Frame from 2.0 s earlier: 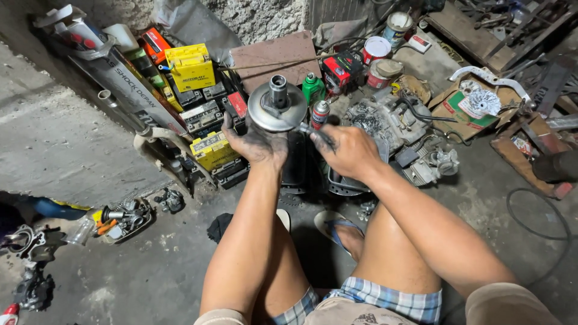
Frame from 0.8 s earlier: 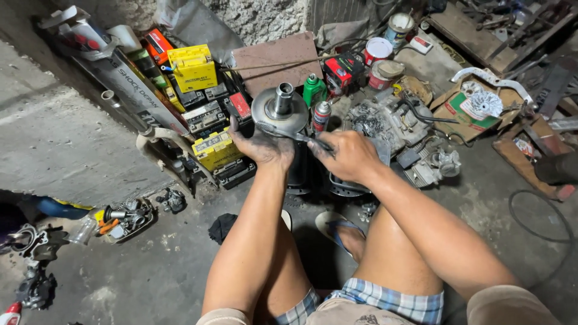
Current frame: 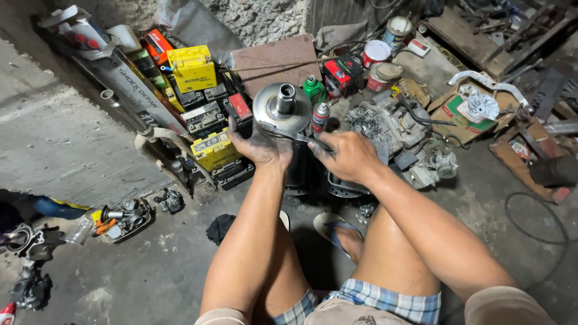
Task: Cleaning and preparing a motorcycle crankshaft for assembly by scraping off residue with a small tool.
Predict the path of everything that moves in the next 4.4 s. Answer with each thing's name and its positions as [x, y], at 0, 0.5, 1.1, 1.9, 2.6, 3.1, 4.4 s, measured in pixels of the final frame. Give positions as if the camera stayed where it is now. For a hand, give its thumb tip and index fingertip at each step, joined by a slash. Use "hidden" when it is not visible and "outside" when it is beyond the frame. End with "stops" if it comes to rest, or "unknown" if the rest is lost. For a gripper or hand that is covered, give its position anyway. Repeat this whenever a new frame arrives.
small green-handled brush: [298, 137] [304, 136] [298, 136] [306, 137] [301, 124] [297, 132] [323, 109]
right hand: [315, 150]/[322, 148] [315, 145]/[321, 145] [314, 148]/[321, 146] [314, 149]/[322, 146] [319, 140]/[324, 138] [308, 141]/[312, 140] [335, 120]/[338, 121]

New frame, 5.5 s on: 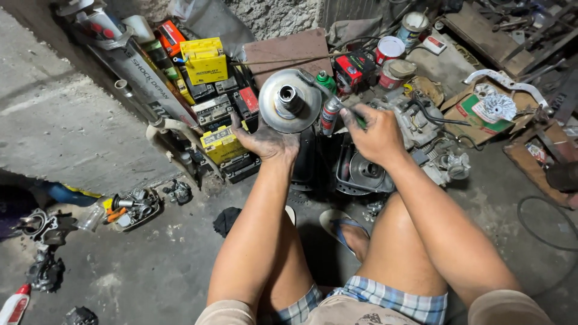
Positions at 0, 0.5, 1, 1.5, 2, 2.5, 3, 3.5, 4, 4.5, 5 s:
round metal pulley with hollow shaft: [290, 101] [289, 101] [290, 96] [287, 97] [286, 97] [286, 96] [306, 98] [320, 94] [319, 99] [325, 101] [317, 104]
small green-handled brush: [334, 99] [337, 105] [330, 112] [321, 117] [318, 120] [334, 123] [334, 125] [343, 120] [331, 137] [335, 125] [328, 134]
left hand: [235, 116]/[260, 96] [235, 120]/[259, 98] [242, 120]/[259, 101] [241, 124]/[249, 107] [239, 120]/[254, 103] [238, 119]/[257, 97] [256, 111]/[279, 86] [269, 103]/[292, 88] [275, 108]/[294, 102] [280, 113]/[299, 110] [272, 115]/[291, 103]
right hand: [346, 115]/[347, 120] [346, 122]/[349, 125] [343, 131]/[344, 133] [331, 139]/[333, 143] [329, 143]/[330, 149] [349, 147]/[347, 142] [358, 142]/[355, 136] [362, 139]/[361, 133] [346, 154]/[348, 148] [347, 142]/[349, 134] [342, 154]/[344, 141]

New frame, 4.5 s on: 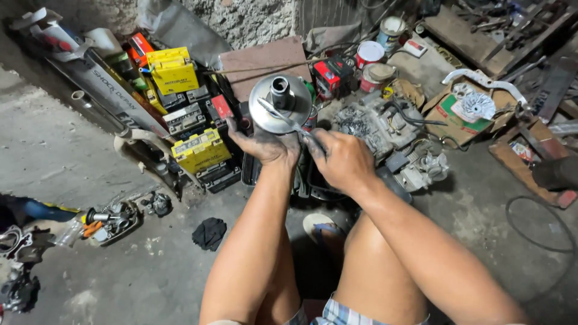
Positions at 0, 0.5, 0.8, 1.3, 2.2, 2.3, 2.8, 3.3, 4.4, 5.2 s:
round metal pulley with hollow shaft: [280, 103] [274, 107] [271, 111] [269, 113] [255, 111] [255, 111] [255, 109] [252, 103] [254, 115] [250, 117]
small green-handled brush: [297, 128] [291, 137] [297, 133] [285, 133] [284, 134] [282, 131] [280, 137] [280, 130] [288, 114] [313, 100]
left hand: [231, 117]/[254, 113] [224, 120]/[248, 107] [219, 122]/[243, 104] [218, 125]/[243, 105] [199, 123]/[230, 100] [198, 123]/[230, 101] [199, 124]/[229, 101] [199, 120]/[226, 95] [214, 109]/[233, 108] [199, 112]/[230, 108]
right hand: [310, 145]/[313, 137] [306, 158]/[309, 145] [314, 147]/[314, 138] [301, 150]/[294, 139] [298, 146]/[300, 143] [299, 144]/[301, 138] [300, 149]/[299, 142] [297, 144]/[296, 137] [305, 127]/[305, 124] [329, 116]/[329, 113]

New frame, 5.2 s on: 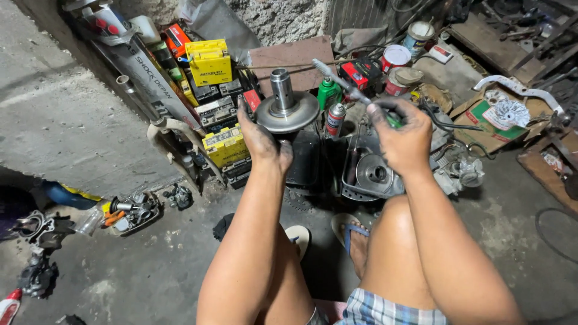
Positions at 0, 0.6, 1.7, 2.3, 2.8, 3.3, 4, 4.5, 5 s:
round metal pulley with hollow shaft: [287, 110] [287, 108] [289, 106] [294, 107] [293, 107] [295, 104] [298, 108] [308, 114] [334, 95]
small green-handled brush: [358, 95] hidden [324, 157] stops
left hand: [238, 103]/[268, 101] [233, 99]/[260, 95] [244, 98]/[262, 95] [246, 95]/[266, 95] [244, 96]/[265, 94] [247, 95]/[266, 92] [251, 96]/[271, 95] [267, 101]/[294, 95] [293, 99]/[286, 88]
right hand: [372, 112]/[372, 109] [335, 161]/[337, 155] [368, 124]/[368, 114] [334, 170]/[342, 165] [333, 178]/[338, 175] [307, 182]/[319, 177] [348, 97]/[349, 94] [309, 105]/[323, 82] [358, 68]/[351, 82]

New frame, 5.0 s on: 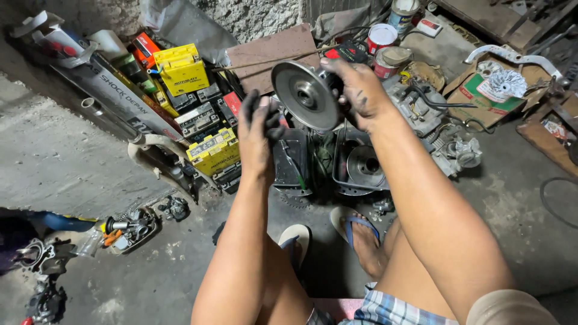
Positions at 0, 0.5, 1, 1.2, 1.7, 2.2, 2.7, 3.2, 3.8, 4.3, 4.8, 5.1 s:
round metal pulley with hollow shaft: [306, 95] [305, 90] [260, 98] [249, 101] [251, 104] [244, 103] [257, 109] [256, 107] [271, 111] [268, 106] [262, 106] [259, 105]
small green-handled brush: [294, 166] [294, 166] [294, 166] [294, 166] [279, 173] [277, 155] [273, 118] [274, 115] [261, 131] [258, 151] [260, 140] [258, 145]
left hand: [262, 105]/[256, 92] [258, 106]/[275, 99] [213, 100]/[244, 90] [198, 102]/[233, 97] [194, 113]/[237, 97] [186, 121]/[227, 95] [204, 117]/[238, 99] [201, 118]/[235, 98] [212, 121]/[247, 103] [211, 123]/[248, 98] [209, 124]/[239, 99] [209, 127]/[238, 99]
right hand: [327, 64]/[323, 78] [330, 76]/[318, 82] [323, 117]/[327, 112] [321, 142]/[323, 130] [310, 189]/[310, 177] [319, 139]/[322, 133] [326, 112]/[323, 106] [326, 116]/[328, 109] [316, 120]/[316, 112] [311, 134]/[312, 126] [312, 127]/[314, 122] [305, 134]/[311, 128]

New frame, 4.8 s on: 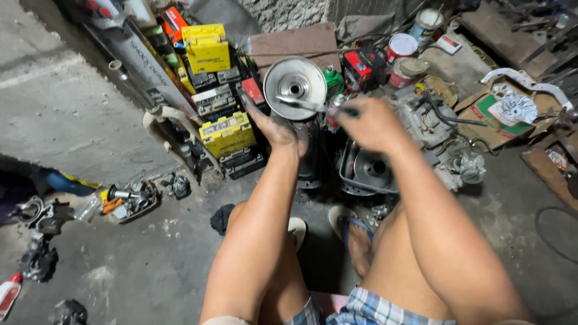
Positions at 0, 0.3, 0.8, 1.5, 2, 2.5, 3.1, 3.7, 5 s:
round metal pulley with hollow shaft: [295, 88] [292, 88] [290, 85] [289, 88] [275, 84] [276, 87] [280, 79] [274, 81] [287, 83]
small green-handled brush: [320, 108] [315, 113] [338, 83] [332, 90] [327, 98] [322, 96] [325, 94] [320, 93] [327, 90]
left hand: [243, 99]/[272, 80] [241, 102]/[270, 80] [237, 96]/[269, 79] [233, 93]/[269, 77] [225, 101]/[245, 80] [224, 94]/[244, 80] [228, 92]/[248, 74] [226, 96]/[225, 84] [242, 91]/[256, 74]
right hand: [340, 116]/[342, 112] [333, 122]/[338, 118] [354, 98]/[355, 96] [348, 106]/[350, 101] [347, 113]/[348, 110] [337, 116]/[339, 113] [337, 111]/[338, 114] [335, 113]/[334, 112] [340, 113]/[342, 110]

